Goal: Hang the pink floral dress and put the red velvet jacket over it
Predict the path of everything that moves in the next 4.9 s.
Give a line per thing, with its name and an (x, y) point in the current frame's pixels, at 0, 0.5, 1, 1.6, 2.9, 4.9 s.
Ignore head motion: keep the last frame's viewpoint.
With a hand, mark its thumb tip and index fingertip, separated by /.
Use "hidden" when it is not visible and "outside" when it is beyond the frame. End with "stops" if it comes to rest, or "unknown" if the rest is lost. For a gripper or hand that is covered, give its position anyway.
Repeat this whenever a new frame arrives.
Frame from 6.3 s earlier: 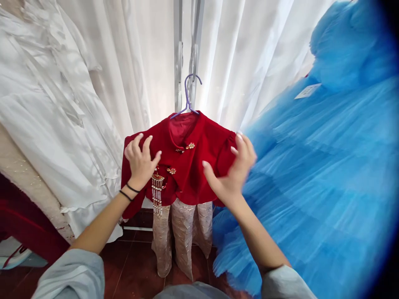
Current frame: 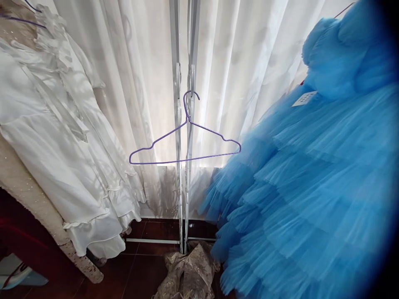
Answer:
pink floral dress: hidden hidden (181, 258) (160, 237) (197, 213) (183, 209)

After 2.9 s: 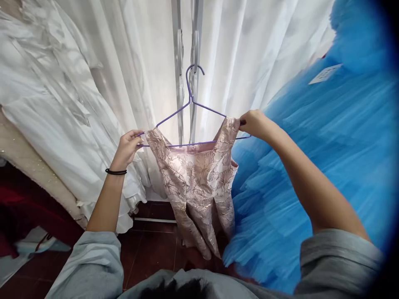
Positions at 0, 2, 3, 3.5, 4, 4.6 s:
red velvet jacket: hidden (192, 245) (201, 251) (205, 239) (224, 221) (203, 211)
pink floral dress: (198, 191) (185, 188) stops
left hand: (146, 139)/(145, 134) (190, 240)/(185, 245) (196, 245)/(203, 237) (199, 227)/(196, 232) (193, 209)/(196, 207) (172, 185)/(171, 184)
right hand: (234, 126)/(241, 128) (195, 227)/(196, 232) (232, 207)/(227, 213) (235, 194)/(226, 194) (268, 181)/(257, 172) (233, 187)/(235, 177)

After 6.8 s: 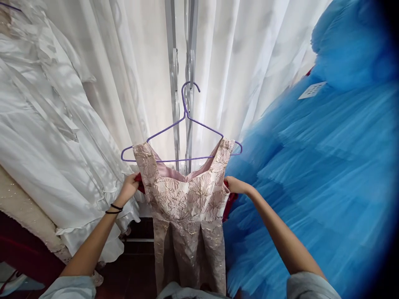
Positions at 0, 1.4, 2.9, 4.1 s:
red velvet jacket: (229, 199) (183, 176) stops
left hand: (145, 181)/(150, 176) (187, 181)/(180, 181) (185, 136)/(182, 139) (157, 148)/(152, 137)
right hand: (221, 191)/(225, 190) (194, 165)/(201, 162) (206, 148)/(204, 156) (224, 129)/(221, 127)

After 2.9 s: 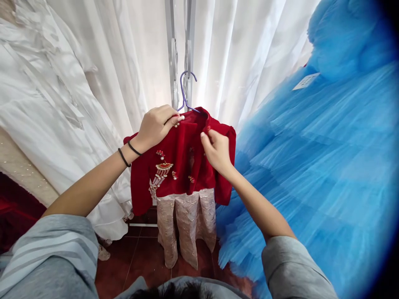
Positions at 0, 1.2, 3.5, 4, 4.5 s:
left hand: (182, 121)/(180, 125) (158, 134)/(153, 124) (190, 133)/(186, 135) (168, 149)/(161, 153) (167, 151)/(163, 155)
right hand: (202, 132)/(200, 140) (220, 117)/(218, 116) unknown

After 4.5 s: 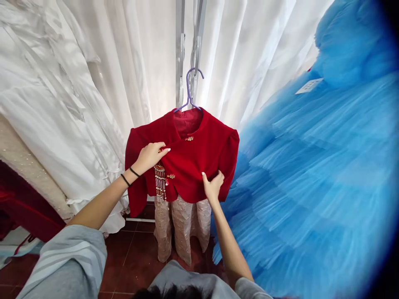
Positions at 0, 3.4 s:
red velvet jacket: (183, 159) (181, 270)
left hand: (169, 148)/(165, 151) (134, 133)/(127, 121)

